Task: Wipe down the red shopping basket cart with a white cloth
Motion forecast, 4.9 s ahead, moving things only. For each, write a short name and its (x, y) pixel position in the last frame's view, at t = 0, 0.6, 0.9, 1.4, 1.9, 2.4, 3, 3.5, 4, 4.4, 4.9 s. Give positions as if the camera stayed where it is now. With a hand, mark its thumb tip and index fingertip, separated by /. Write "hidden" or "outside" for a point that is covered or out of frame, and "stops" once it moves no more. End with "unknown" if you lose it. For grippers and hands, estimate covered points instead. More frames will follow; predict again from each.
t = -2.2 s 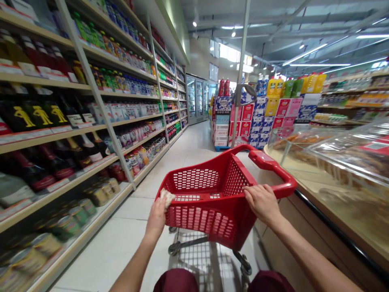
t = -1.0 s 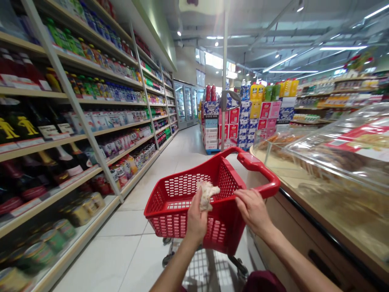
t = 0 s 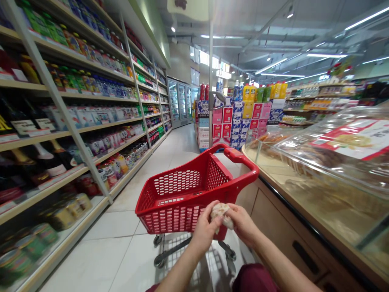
white cloth: (221, 214) (218, 222) (219, 215) (215, 221) (235, 185) (228, 204) (227, 177) (204, 213) (157, 224) (153, 219) (182, 211)
left hand: (224, 216)/(220, 202) (217, 216)/(216, 206) (218, 211)/(213, 203) (222, 215)/(223, 210) (172, 214)/(175, 197) (172, 218)/(174, 199) (172, 219)/(175, 199) (170, 222)/(175, 201) (130, 235)/(140, 213) (124, 242)/(134, 219) (157, 222)/(163, 203)
right hand: (224, 211)/(221, 212) (225, 208)/(223, 205) (220, 208)/(220, 199) (217, 232)/(211, 211) (241, 192)/(232, 187) (236, 204)/(227, 199) (232, 194)/(224, 186) (206, 218)/(199, 212) (156, 242)/(150, 235) (156, 240)/(150, 233) (184, 224)/(178, 219)

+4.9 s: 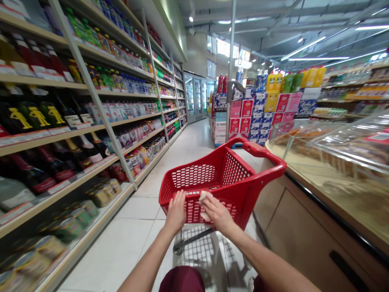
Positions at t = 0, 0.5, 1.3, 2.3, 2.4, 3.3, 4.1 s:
white cloth: (204, 202) (229, 210) (250, 192) (268, 167) (239, 180) (184, 207) (199, 202)
left hand: (181, 209)/(186, 193) (199, 207)/(206, 191) (208, 203)/(211, 187) (208, 206)/(212, 189) (208, 206)/(211, 189) (163, 214)/(171, 197) (170, 212)/(178, 194)
right hand: (206, 215)/(201, 209) (228, 214)/(221, 208) (256, 200)/(249, 193) (265, 175)/(256, 168) (250, 184)/(241, 178) (188, 227)/(182, 219) (202, 218)/(196, 212)

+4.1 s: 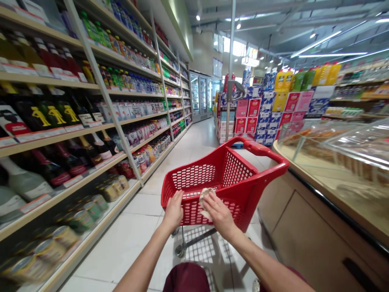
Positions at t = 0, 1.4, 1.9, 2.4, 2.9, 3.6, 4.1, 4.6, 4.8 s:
red shopping cart: (213, 187) (210, 187) (212, 187) (215, 186) (222, 178) (239, 180) (242, 180) (242, 175) (237, 174)
white cloth: (205, 201) (285, 158) (271, 160) (240, 176) (226, 189) (250, 204) (256, 217) (244, 204) (247, 205)
left hand: (177, 210)/(184, 193) (209, 207)/(215, 189) (214, 207)/(218, 188) (203, 212)/(200, 193) (207, 220)/(206, 197) (214, 222)/(218, 202) (216, 216)/(220, 200) (227, 210)/(233, 199) (222, 207)/(228, 197)
right hand: (208, 218)/(203, 211) (286, 180)/(277, 169) (265, 169)/(257, 163) (246, 179)/(238, 173) (230, 195)/(222, 189) (254, 218)/(245, 206) (262, 226)/(254, 213) (250, 220)/(239, 205) (248, 220)/(238, 210)

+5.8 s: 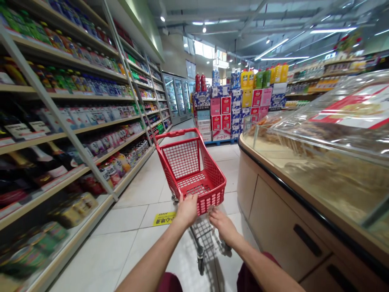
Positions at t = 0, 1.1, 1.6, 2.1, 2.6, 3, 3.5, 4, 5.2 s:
white cloth: (212, 212) (224, 195) (211, 221) (192, 206) (206, 215) (213, 216) (217, 213) (193, 209) (198, 199)
left hand: (194, 207)/(197, 198) (191, 212)/(194, 202) (184, 218)/(190, 201) (183, 214)/(187, 198) (185, 212)/(189, 204) (184, 213)/(186, 202) (182, 217)/(186, 202) (181, 218)/(187, 199) (181, 218)/(189, 202)
right hand: (213, 215)/(206, 211) (231, 205)/(221, 195) (214, 224)/(204, 216) (192, 226)/(183, 220) (210, 224)/(202, 218) (219, 219)/(210, 214) (224, 216)/(214, 206) (197, 226)/(189, 217) (204, 206)/(195, 200)

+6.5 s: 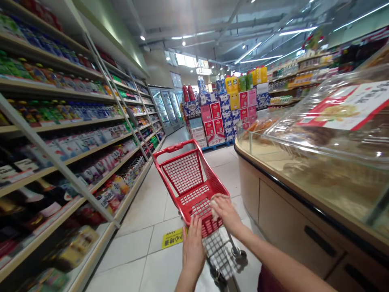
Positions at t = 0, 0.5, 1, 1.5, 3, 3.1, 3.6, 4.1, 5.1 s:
white cloth: (215, 207) (223, 196) (226, 192) (219, 208) (225, 200) (213, 211) (206, 215) (223, 201) (206, 215)
left hand: (193, 248)/(201, 220) (192, 249)/(199, 221) (193, 249)/(200, 220) (193, 248)/(201, 220) (192, 247)/(199, 221) (192, 247)/(198, 221) (193, 248)/(198, 222) (196, 239)/(199, 217) (196, 247)/(198, 220)
right hand: (218, 214)/(210, 209) (227, 204)/(219, 199) (230, 199)/(222, 197) (218, 214)/(211, 208) (222, 212)/(215, 203) (219, 215)/(212, 206) (213, 218)/(206, 211) (221, 209)/(215, 202) (215, 216)/(208, 209)

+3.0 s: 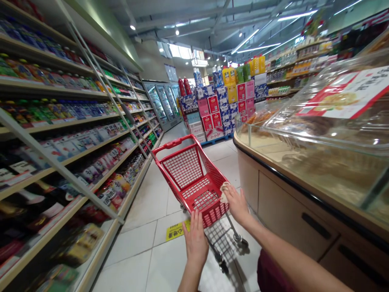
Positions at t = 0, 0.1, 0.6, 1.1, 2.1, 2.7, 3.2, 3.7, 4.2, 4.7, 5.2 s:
white cloth: (225, 192) (213, 203) (207, 208) (222, 193) (207, 207) (218, 200) (209, 206) (223, 192) (208, 207) (216, 198) (220, 196)
left hand: (195, 238)/(200, 213) (195, 238)/(199, 213) (196, 239)/(200, 214) (198, 230)/(200, 210) (199, 237)/(199, 213) stops
right hand: (222, 203)/(215, 196) (219, 206)/(212, 199) (214, 210)/(206, 203) (221, 201)/(214, 195) (216, 207)/(208, 202) (221, 203)/(214, 196) (219, 207)/(211, 201) (221, 203)/(214, 196) (218, 206)/(210, 200) (219, 204)/(211, 199) (223, 202)/(215, 195)

